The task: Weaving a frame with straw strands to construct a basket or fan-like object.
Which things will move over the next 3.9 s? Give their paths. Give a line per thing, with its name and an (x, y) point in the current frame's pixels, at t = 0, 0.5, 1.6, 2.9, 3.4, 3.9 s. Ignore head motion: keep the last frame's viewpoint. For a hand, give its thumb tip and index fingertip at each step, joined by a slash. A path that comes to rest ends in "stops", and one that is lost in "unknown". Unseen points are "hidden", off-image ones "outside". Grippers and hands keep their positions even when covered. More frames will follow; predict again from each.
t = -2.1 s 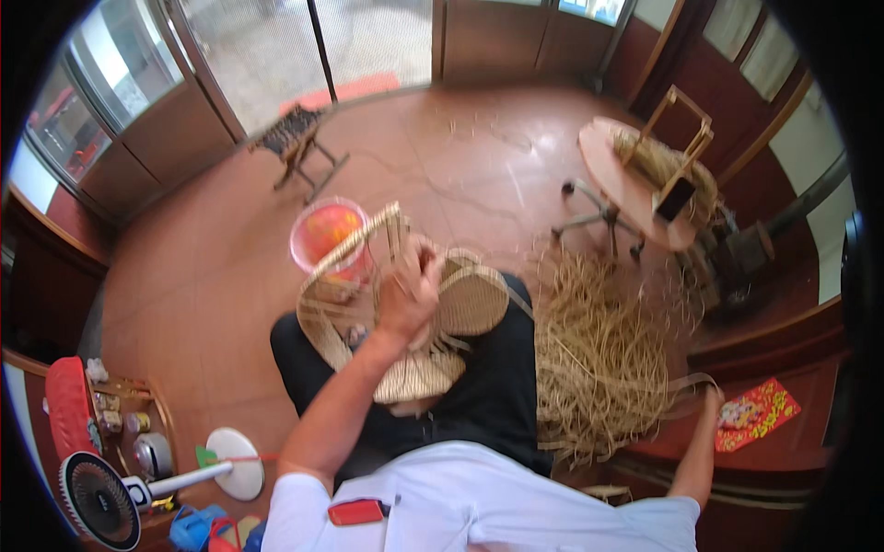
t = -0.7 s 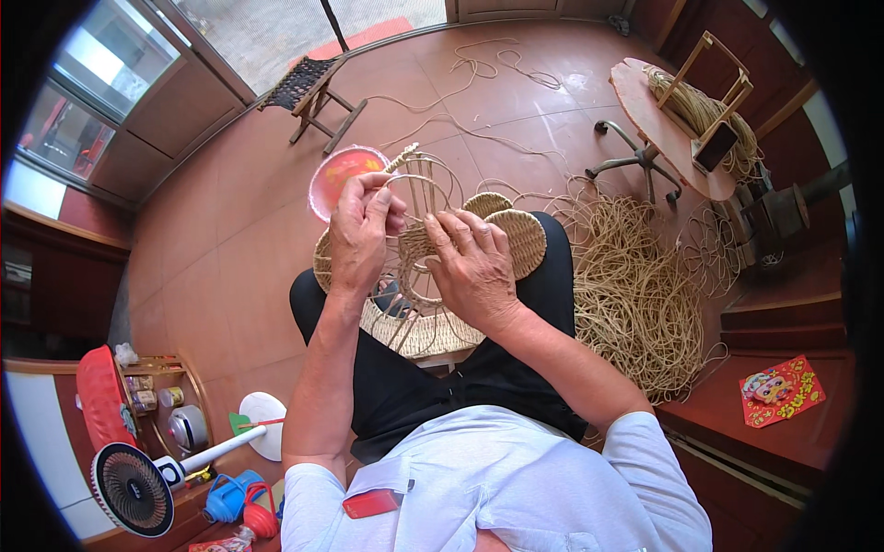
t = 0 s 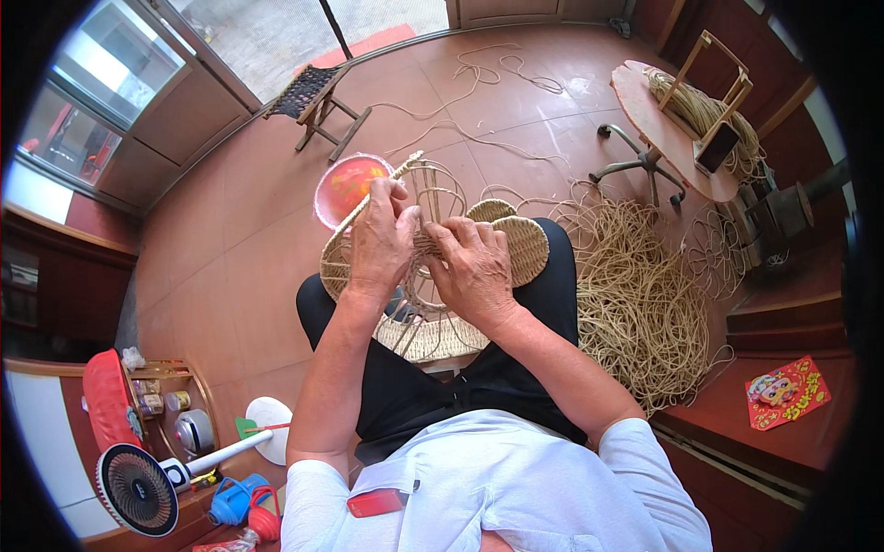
partly woven straw basket frame: (421, 269) (432, 271) (399, 278) (412, 268) (402, 273) (419, 269)
long straw weaving strand: (431, 190) (436, 201) (380, 232) (329, 249) (307, 393) (354, 275)
left hand: (409, 209)/(397, 190) (418, 219)/(401, 188) (379, 241)/(379, 227) (283, 279)/(285, 269) (236, 386)/(240, 383) (329, 298)/(331, 284)
right hand: (433, 261)/(430, 225) (433, 261)/(431, 228) (395, 240)/(405, 240) (402, 237)/(413, 227) (391, 234)/(365, 191) (390, 231)/(380, 180)

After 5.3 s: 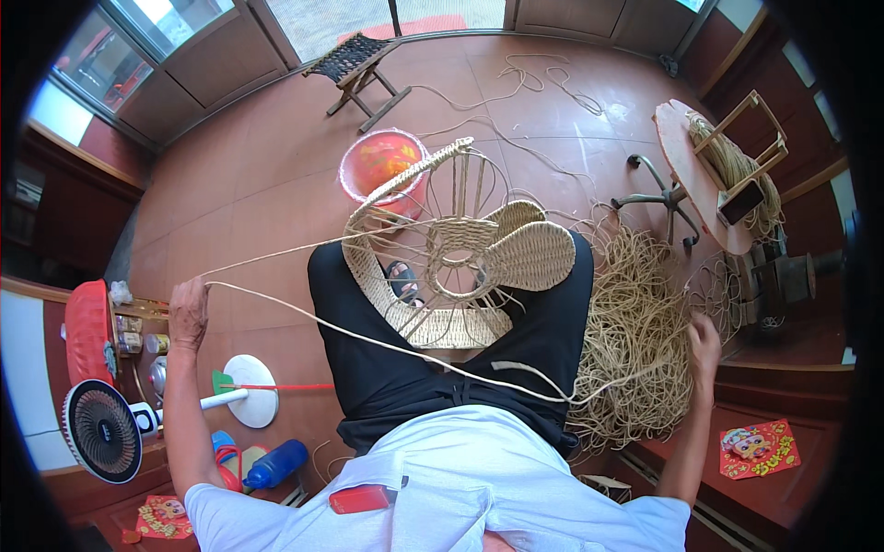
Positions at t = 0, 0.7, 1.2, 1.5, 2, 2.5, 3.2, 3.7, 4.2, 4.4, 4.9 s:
partly woven straw basket frame: (453, 255) (430, 253) (434, 252) (437, 255) (458, 256) (463, 256) (464, 253) (449, 252) (453, 249) (458, 249) (465, 249)
long straw weaving strand: (283, 304) (231, 263) (407, 363) (408, 371) (479, 365) (486, 365) (474, 364) (650, 254) (578, 252) (527, 205) (723, 295)
left hand: (209, 283)/(206, 280) (115, 312)/(114, 309) (308, 295)/(312, 283) (394, 299)/(397, 288) (459, 224)/(464, 215) (477, 212)/(475, 208) (476, 224)/(474, 216) (516, 233)/(524, 227) (505, 223)/(507, 216) (506, 225)/(508, 219) (506, 217)/(504, 205)
right hand: (689, 337)/(692, 328) (431, 214)/(438, 200) (426, 204)/(426, 181) (430, 211)/(435, 181) (518, 211)/(513, 196) (512, 206)/(528, 167) (488, 203)/(510, 154) (781, 319)/(780, 306) (628, 250)/(635, 224) (528, 228)/(531, 216) (804, 361)/(804, 352)

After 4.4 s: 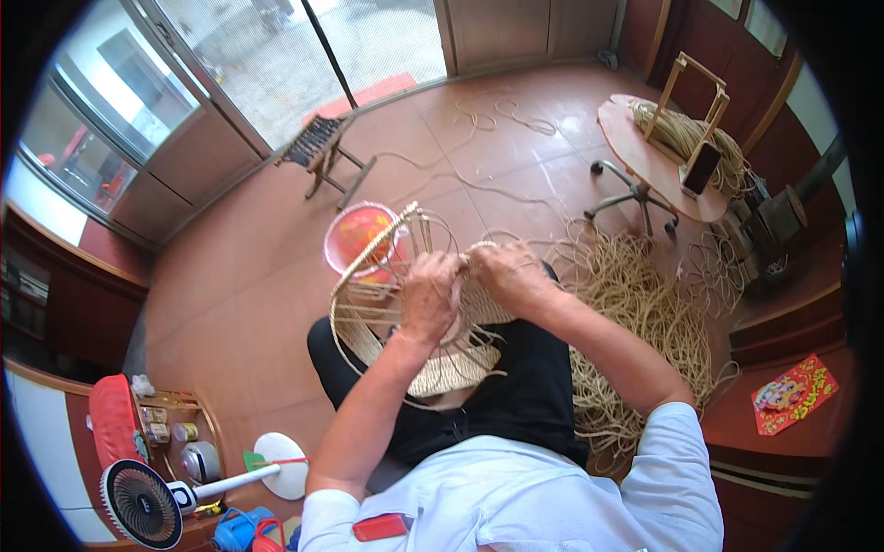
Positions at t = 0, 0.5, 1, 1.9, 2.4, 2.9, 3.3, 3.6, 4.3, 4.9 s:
long straw weaving strand: (477, 248) (687, 264) (580, 272) (317, 378) (401, 389) (392, 401) (458, 321) (478, 311) (455, 244) (426, 249)
left hand: (460, 272)/(460, 266) (458, 265)/(453, 255) (451, 255)/(443, 239) (164, 447)/(165, 450) (357, 340)/(351, 317) (215, 420)/(214, 416) (409, 398)/(409, 381) (443, 296)/(446, 282) (422, 255)/(417, 251) (381, 252)/(378, 248)
right hand: (481, 269)/(481, 257) (799, 284)/(796, 276) (678, 310)/(693, 296) (458, 269)/(464, 268) (459, 264)/(466, 260) (455, 265)/(478, 263) (458, 268)/(467, 264) (458, 269)/(463, 262) (455, 278)/(461, 265) (441, 291)/(432, 267)

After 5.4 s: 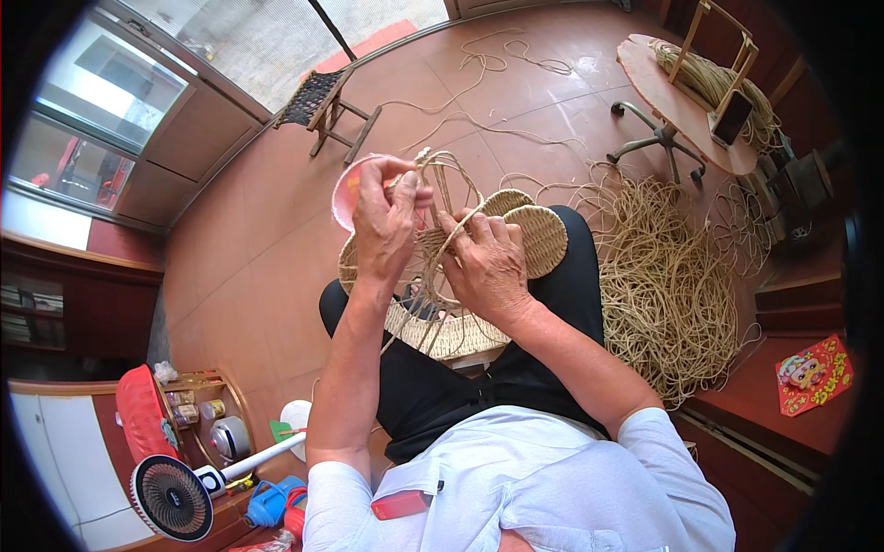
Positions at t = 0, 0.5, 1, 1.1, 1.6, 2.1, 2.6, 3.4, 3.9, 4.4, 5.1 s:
partly woven straw basket frame: (435, 265) (439, 264) (441, 265) (436, 264) (438, 261) (440, 262) (434, 260) (430, 297) (433, 290) (429, 283) (444, 279)
long straw weaving strand: (453, 166) (459, 170) (309, 268) (277, 289) (328, 313) (369, 223) (290, 358) (379, 277) (375, 262) (380, 268) (474, 196)
left hand: (411, 170)/(410, 169) (438, 201)/(423, 194) (239, 295)/(231, 291) (190, 335)/(184, 334) (248, 295)/(244, 283) (327, 253)/(328, 246) (235, 450)/(232, 449) (356, 285)/(357, 251) (356, 260)/(360, 236) (364, 270)/(358, 244) (431, 259)/(435, 246)
right hand: (448, 256)/(444, 210) (449, 250)/(444, 218) (425, 234)/(428, 231) (421, 235)/(426, 233) (413, 232)/(423, 232) (411, 233)/(420, 225) (399, 224)/(377, 183) (397, 275)/(361, 245) (395, 257)/(362, 221) (409, 248)/(379, 202) (541, 173)/(522, 163)

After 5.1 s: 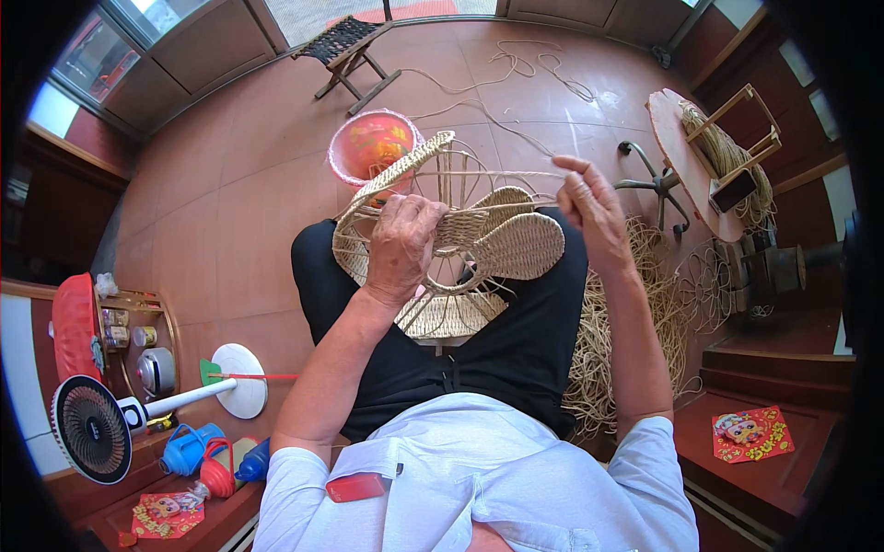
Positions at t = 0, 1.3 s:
long straw weaving strand: (497, 174) (533, 191)
left hand: (433, 223)/(444, 211) (474, 220)/(484, 205)
right hand: (569, 173)/(551, 159) (592, 205)/(589, 171)

